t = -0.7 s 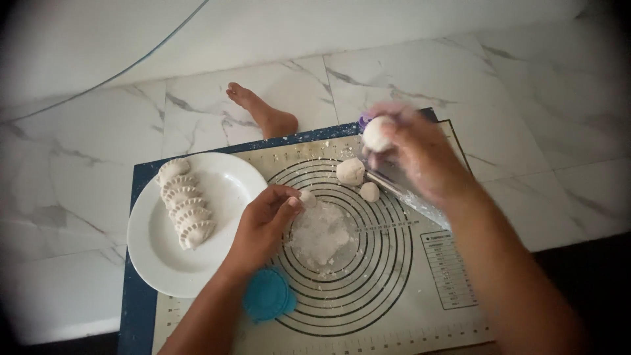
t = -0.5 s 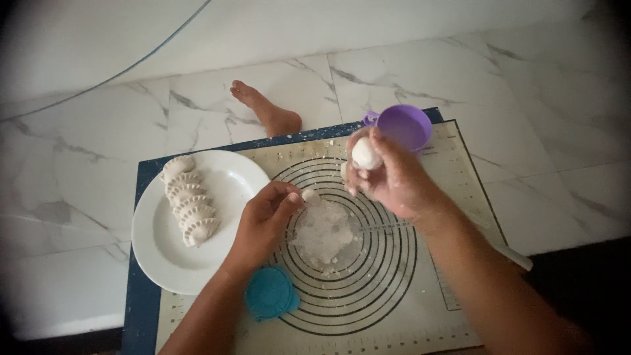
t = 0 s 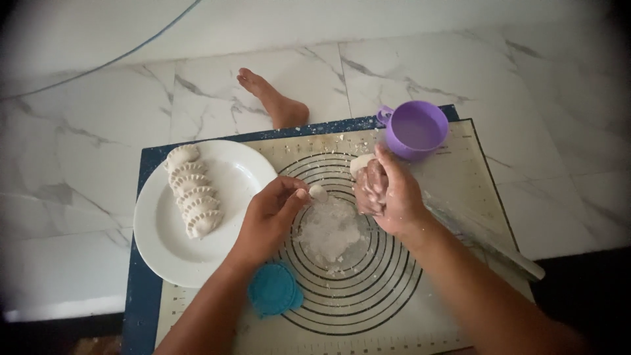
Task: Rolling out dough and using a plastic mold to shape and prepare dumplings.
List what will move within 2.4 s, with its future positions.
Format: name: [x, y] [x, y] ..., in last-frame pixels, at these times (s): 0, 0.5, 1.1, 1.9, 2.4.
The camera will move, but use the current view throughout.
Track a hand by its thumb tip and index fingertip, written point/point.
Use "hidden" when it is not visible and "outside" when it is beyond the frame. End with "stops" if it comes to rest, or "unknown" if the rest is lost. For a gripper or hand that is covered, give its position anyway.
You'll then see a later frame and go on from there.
large white dough ball: [369, 170] [358, 187] [380, 185] [383, 178] [389, 188]
right hand: [382, 145]/[380, 192] [358, 170]/[349, 172] [385, 144]/[380, 181] [392, 145]/[376, 173] [403, 138]/[394, 187]

